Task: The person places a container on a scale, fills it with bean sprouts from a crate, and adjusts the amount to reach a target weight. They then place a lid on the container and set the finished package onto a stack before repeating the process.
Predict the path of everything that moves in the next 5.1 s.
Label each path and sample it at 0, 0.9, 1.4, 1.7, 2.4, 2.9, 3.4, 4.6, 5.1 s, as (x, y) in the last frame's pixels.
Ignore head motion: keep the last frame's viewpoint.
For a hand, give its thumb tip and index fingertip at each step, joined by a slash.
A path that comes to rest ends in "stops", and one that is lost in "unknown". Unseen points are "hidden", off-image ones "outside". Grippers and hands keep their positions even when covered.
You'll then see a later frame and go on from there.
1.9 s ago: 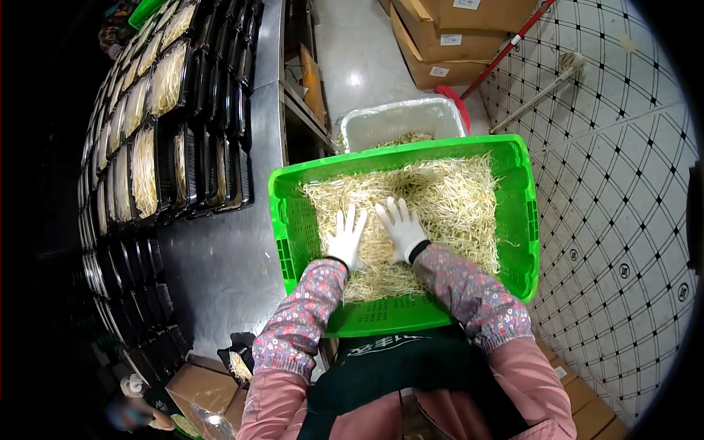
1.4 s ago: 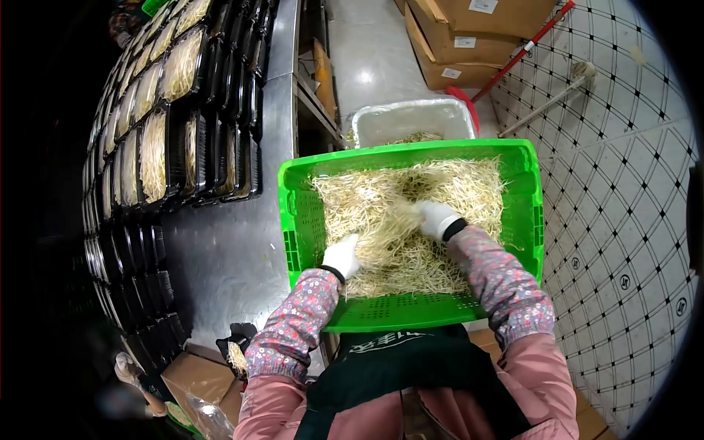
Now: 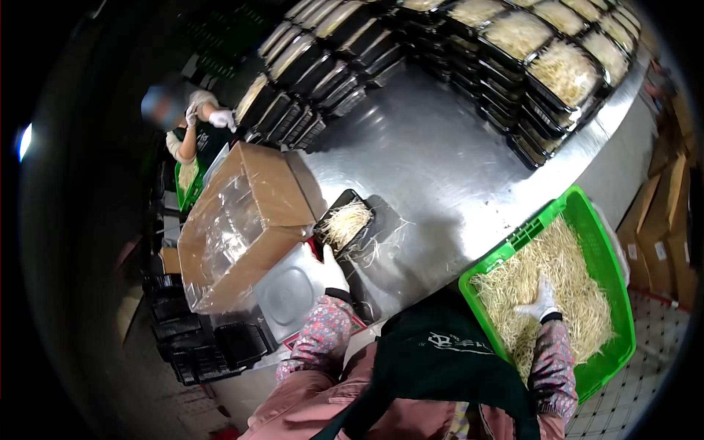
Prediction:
black plastic tray: (343, 223) (362, 244) (289, 286) (277, 297) (284, 288) stops
black plastic tray: hidden hidden hidden hidden (223, 351) (223, 351) (223, 351) (200, 310) (204, 314)
handful of bean sprouts: (532, 286) (543, 287) (274, 295) (285, 282) (283, 297) (285, 288) stops
left hand: (326, 247)/(308, 241) (321, 269)/(314, 258) (265, 317)/(261, 303) (249, 315)/(238, 302) (265, 308)/(255, 294) (266, 302)/(256, 290) (224, 351)/(214, 356) (217, 333)/(210, 330) (220, 343)/(211, 339)
right hand: (515, 312)/(545, 271) (525, 318)/(548, 283) (267, 309)/(258, 305) (276, 309)/(263, 295) (276, 318)/(264, 294) (287, 287)/(292, 283) (359, 246)/(364, 239) (217, 308)/(215, 303) (227, 294)/(222, 276)

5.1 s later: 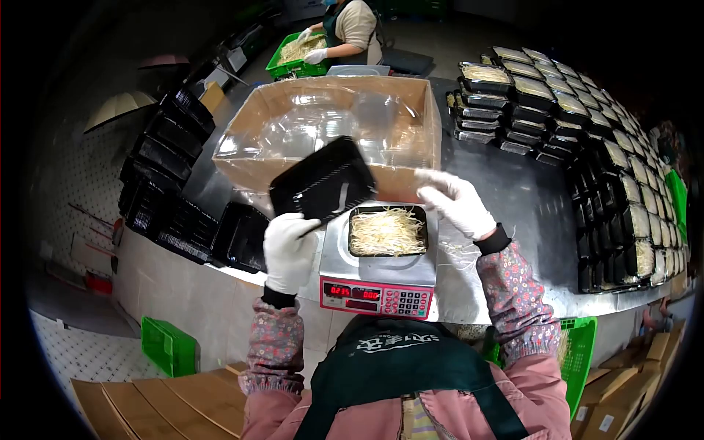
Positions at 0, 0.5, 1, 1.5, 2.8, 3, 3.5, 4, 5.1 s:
black plastic tray: (322, 183) (488, 201) (491, 208) stops
small bunch of bean sprouts: hidden hidden hidden hidden hidden hidden (556, 356) (450, 228) (476, 200)
left hand: (312, 234)/(315, 222) (407, 261)/(402, 215) (414, 244)/(412, 217) (396, 236)/(400, 220) (406, 245)/(411, 216) (405, 246)/(411, 217) (390, 236)/(393, 211) (354, 222)/(352, 203) (367, 221)/(359, 188)
right hand: (425, 197)/(420, 174) (508, 219)/(512, 208) (449, 215)/(461, 191) (390, 237)/(413, 210) (532, 366)/(537, 368) (525, 358)/(532, 358) (558, 351)/(560, 350) (456, 240)/(455, 226) (477, 209)/(476, 203)

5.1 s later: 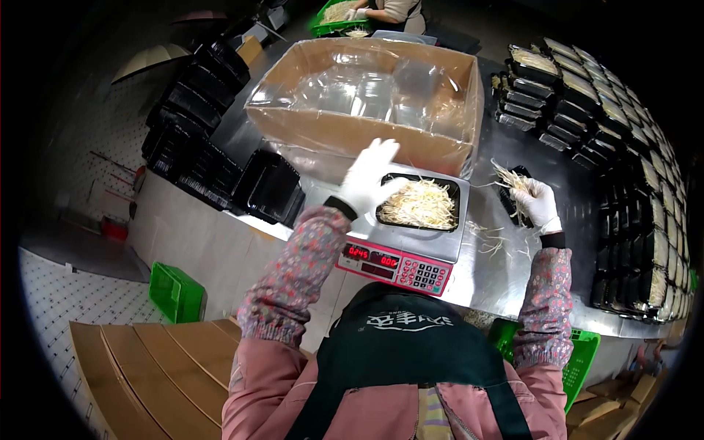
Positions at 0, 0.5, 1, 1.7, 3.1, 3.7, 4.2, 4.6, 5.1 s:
clear plastic lid: hidden hidden hidden hidden (428, 177) (428, 209) (422, 207) stops
small bunch of bean sprouts: (513, 183) (537, 166) (523, 205) stops
left hand: (399, 182)/(396, 148) (435, 215)/(429, 179) (430, 204)/(431, 184) (424, 207)/(428, 189) (383, 182)/(373, 153) (389, 232)/(385, 195) (384, 184)/(384, 178) (383, 182)/(384, 175) (384, 187)/(387, 184)
right hand: (512, 192)/(511, 186) (538, 172)/(541, 164) (451, 197)/(450, 176) (419, 197)/(440, 177) (479, 181)/(471, 150) (465, 232)/(475, 199) (453, 184)/(456, 184) (449, 183)/(451, 186) (447, 183)/(449, 187)

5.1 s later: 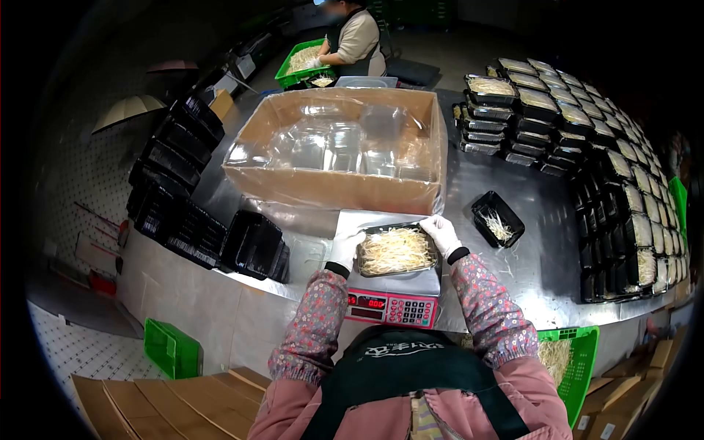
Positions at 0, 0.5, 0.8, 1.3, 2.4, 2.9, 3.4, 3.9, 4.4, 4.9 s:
black plastic tray: (396, 250) (395, 244) (393, 245) (402, 255) (401, 258) (402, 258) (482, 259) (555, 204) (563, 194) (562, 195)
black plastic tray: (497, 219) (497, 219) (497, 219) (497, 219) (497, 219) (497, 219) (497, 219) (497, 219) (497, 219) (505, 250)
clear plastic lid: (396, 249) (395, 244) (392, 245) (401, 254) (400, 258) (402, 257) (483, 258) (556, 202) (564, 192) (564, 193)
handful of bean sprouts: (395, 251) (394, 247) (392, 247) (402, 255) (401, 259) (403, 258) (484, 259) (555, 203) (564, 193) (564, 193)
small bunch of bean sprouts: (497, 227) (497, 227) (497, 227) (497, 227) (497, 227) (497, 227) (497, 227) (497, 227) (497, 227) (507, 256)
left hand: (362, 235)/(364, 232) (356, 246)/(359, 247) (356, 251)/(359, 254) (426, 300)/(430, 293) (368, 207)/(371, 213) (374, 278)/(369, 281) (458, 287)/(460, 277) (461, 276)/(461, 273) (450, 273)/(452, 273) (431, 298)/(436, 298)
right hand: (420, 222)/(423, 226) (445, 203)/(435, 211) (419, 229)/(420, 218) (407, 224)/(405, 218) (459, 198)/(434, 217) (438, 265)/(441, 270) (496, 276)/(494, 273) (565, 207)/(566, 214) (562, 199)/(559, 210) (530, 260)/(540, 257)

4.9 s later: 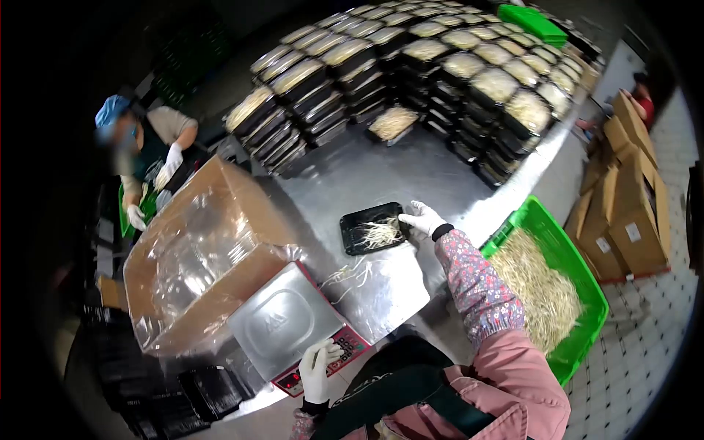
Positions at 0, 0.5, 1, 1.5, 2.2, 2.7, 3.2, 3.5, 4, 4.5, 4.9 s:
left hand: (323, 349)/(329, 342) (423, 328)/(427, 314) (542, 303)/(541, 293) (523, 288)/(521, 282) (511, 265)/(507, 246) (512, 292)/(514, 279) (521, 282)/(521, 273) (519, 259)/(520, 243) (492, 299)/(514, 271) (495, 288)/(498, 274) (509, 299)/(529, 284)
right hand: (401, 217)/(413, 201) (476, 349)/(474, 337) (558, 309)/(581, 290) (561, 301)/(567, 282) (546, 289)/(554, 262) (534, 294)/(537, 282) (529, 293)/(528, 280) (533, 263)/(541, 253) (515, 309)/(526, 279) (517, 301)/(520, 284) (530, 279)/(534, 272)

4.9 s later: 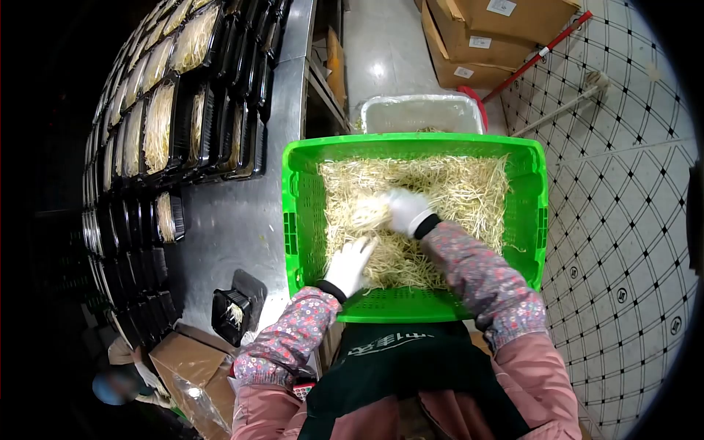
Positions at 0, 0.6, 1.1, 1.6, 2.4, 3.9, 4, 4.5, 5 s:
black plastic tray: (231, 316) (231, 316) (231, 316) (231, 316) (233, 312) (255, 396) (256, 412) (257, 426) (257, 424)
handful of bean sprouts: hidden hidden hidden hidden (366, 256) (248, 390) (248, 414) (251, 413) (256, 424)
left hand: (367, 276)/(375, 240) (378, 240)/(369, 215) (377, 263)/(353, 221) (345, 267)/(342, 254) (230, 335)/(234, 332) (252, 413)/(235, 406) (255, 428)/(246, 416) (263, 434)/(248, 433) (262, 432)/(249, 430)
right hand: (382, 220)/(383, 203) (413, 222)/(409, 216) (398, 224)/(384, 199) (374, 283)/(360, 229) (382, 277)/(368, 242) (253, 410)/(244, 409) (257, 424)/(246, 425) (266, 428)/(258, 424) (269, 429)/(251, 423)

